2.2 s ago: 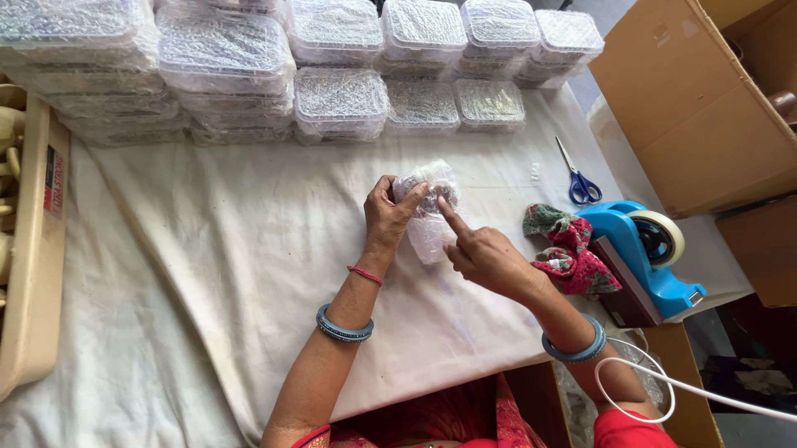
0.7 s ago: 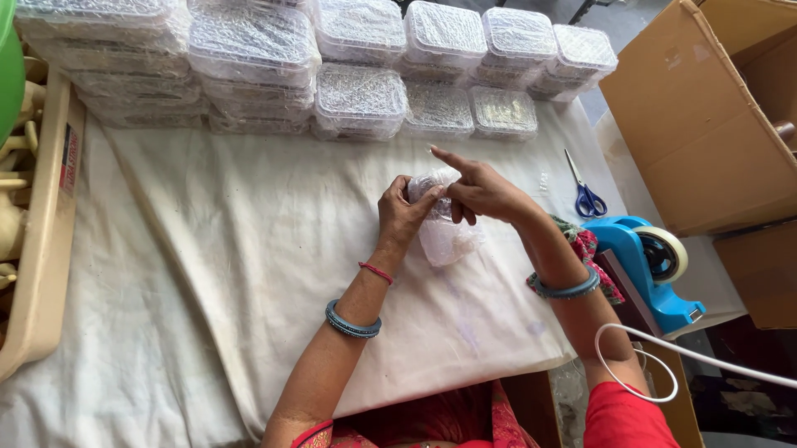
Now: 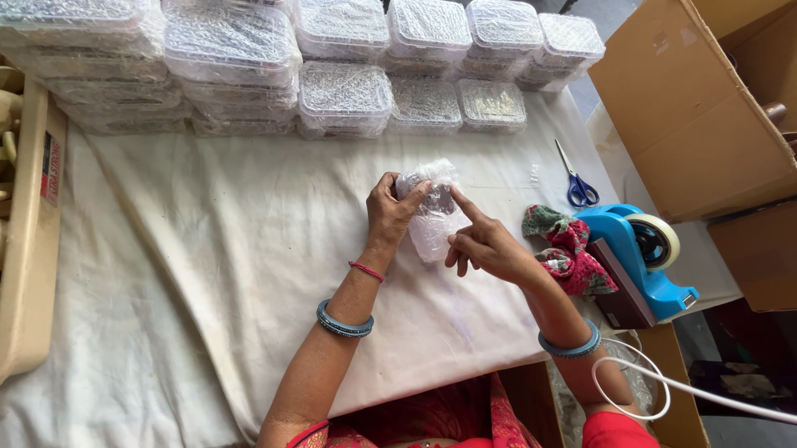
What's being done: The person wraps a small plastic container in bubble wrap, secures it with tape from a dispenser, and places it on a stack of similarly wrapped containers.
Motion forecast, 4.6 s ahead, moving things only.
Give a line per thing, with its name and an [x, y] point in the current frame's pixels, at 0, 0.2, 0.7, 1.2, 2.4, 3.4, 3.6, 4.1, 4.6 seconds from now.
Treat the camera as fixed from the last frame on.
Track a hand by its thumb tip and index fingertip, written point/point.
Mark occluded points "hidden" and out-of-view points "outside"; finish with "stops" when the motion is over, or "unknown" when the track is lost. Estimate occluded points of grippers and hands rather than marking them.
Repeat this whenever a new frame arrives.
small bubble-wrapped plastic container: [431, 212] [432, 212] [433, 212] [441, 228] stops
left hand: [429, 183]/[414, 185] [428, 183]/[414, 185] [428, 183]/[403, 167] [428, 201]/[412, 179] [424, 203]/[422, 181] [430, 200]/[423, 200] [422, 193]/[422, 201] [430, 194]/[423, 203] [420, 198]/[423, 202]
right hand: [452, 237]/[454, 186] [448, 241]/[451, 190] [449, 238]/[457, 187] [452, 206]/[448, 167] [448, 227]/[449, 198] [450, 227]/[449, 195] [449, 226]/[447, 193] [437, 223]/[433, 186] [438, 222]/[430, 188]

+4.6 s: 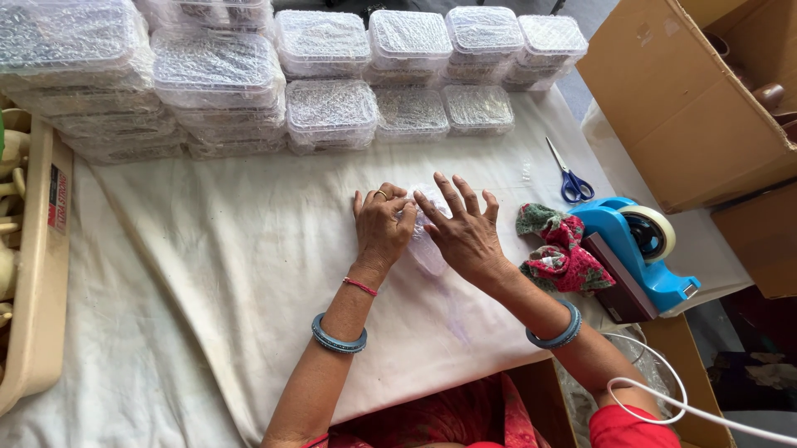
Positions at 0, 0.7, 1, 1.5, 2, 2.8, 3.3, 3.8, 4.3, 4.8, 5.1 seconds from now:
left hand: [408, 206]/[412, 209] [412, 200]/[410, 204] [411, 199]/[409, 204] [412, 200]/[409, 205] [432, 215]/[413, 207] [426, 217]/[415, 208] [424, 215]/[414, 205] [420, 212]/[410, 196] [407, 213]/[406, 192] [410, 214]/[407, 208] [412, 213]/[406, 213]
right hand: [429, 229]/[417, 196] [437, 205]/[434, 181] [435, 176]/[425, 177] [417, 185]/[406, 166] [424, 178]/[419, 165] [413, 177]/[413, 173] [423, 203]/[419, 195] [423, 208]/[419, 199] [425, 206]/[420, 198] [432, 169]/[430, 170] [408, 162]/[408, 162]

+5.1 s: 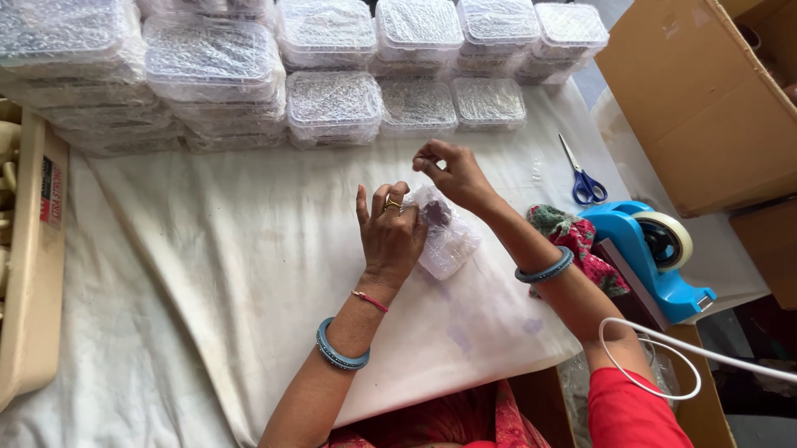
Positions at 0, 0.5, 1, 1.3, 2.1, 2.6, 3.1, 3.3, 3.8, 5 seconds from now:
small bubble-wrapped plastic container: [441, 233] [443, 235] [442, 236] [442, 235] [439, 233] [436, 233] [437, 233] [442, 230] [434, 201] [430, 202]
left hand: [419, 215]/[413, 215] [422, 213]/[412, 217] [421, 213]/[415, 211] [421, 214]/[415, 211] [418, 213]/[414, 213] [420, 211]/[414, 210] [405, 202]/[400, 181] [404, 203]/[404, 193] [408, 205]/[405, 190] [400, 196]/[380, 169]
right hand: [417, 161]/[417, 160] [404, 169]/[407, 167] [421, 197]/[419, 189] [429, 205]/[427, 200] [431, 214]/[428, 206] [449, 235]/[431, 214] [469, 249]/[488, 207] [447, 275]/[483, 204] [428, 218]/[425, 181] [459, 188]/[467, 172]

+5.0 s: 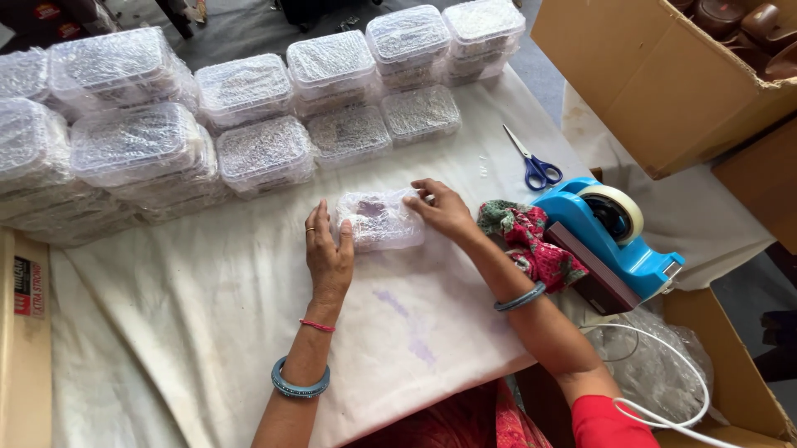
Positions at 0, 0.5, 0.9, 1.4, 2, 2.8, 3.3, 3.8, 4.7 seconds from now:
small bubble-wrapped plastic container: [381, 220] [376, 210] [369, 210] [369, 218] [372, 208] [376, 204] [370, 204] [375, 207] [510, 67]
left hand: [346, 221]/[323, 200] [321, 221]/[317, 201] [308, 219]/[313, 212] [337, 229]/[311, 209] [332, 223]/[313, 198] [337, 216]/[329, 204] [337, 216]/[332, 205] [340, 214]/[336, 206] [357, 226]/[354, 218]
right hand: [406, 200]/[416, 183] [408, 203]/[414, 179] [408, 221]/[405, 203] [407, 209]/[416, 191] [412, 205]/[412, 191] [415, 191]/[415, 191] [389, 244]/[383, 208] [383, 246]/[370, 219] [505, 88]/[509, 80]

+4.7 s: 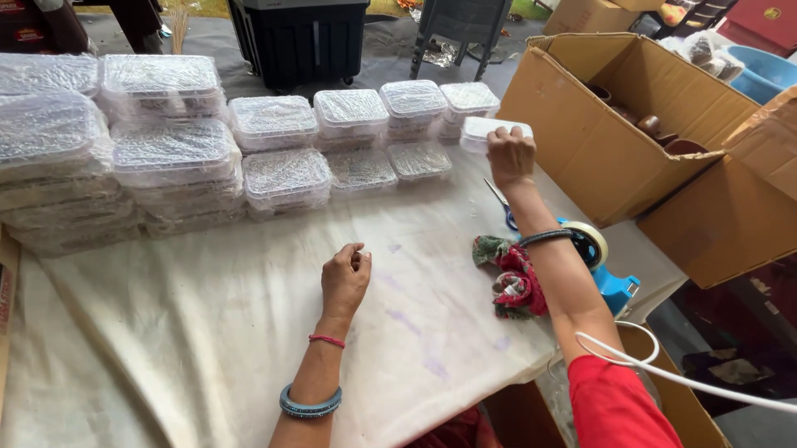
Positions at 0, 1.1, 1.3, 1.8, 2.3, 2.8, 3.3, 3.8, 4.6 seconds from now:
small bubble-wrapped plastic container: [494, 136] [474, 151] stops
right hand: [490, 151]/[494, 145] [485, 166]/[490, 152] [467, 161]/[502, 152] [473, 160]/[497, 159] [503, 190]/[496, 190] [467, 161]/[484, 143] [486, 147]/[498, 146] [486, 152]/[502, 152] [450, 162]/[491, 152]

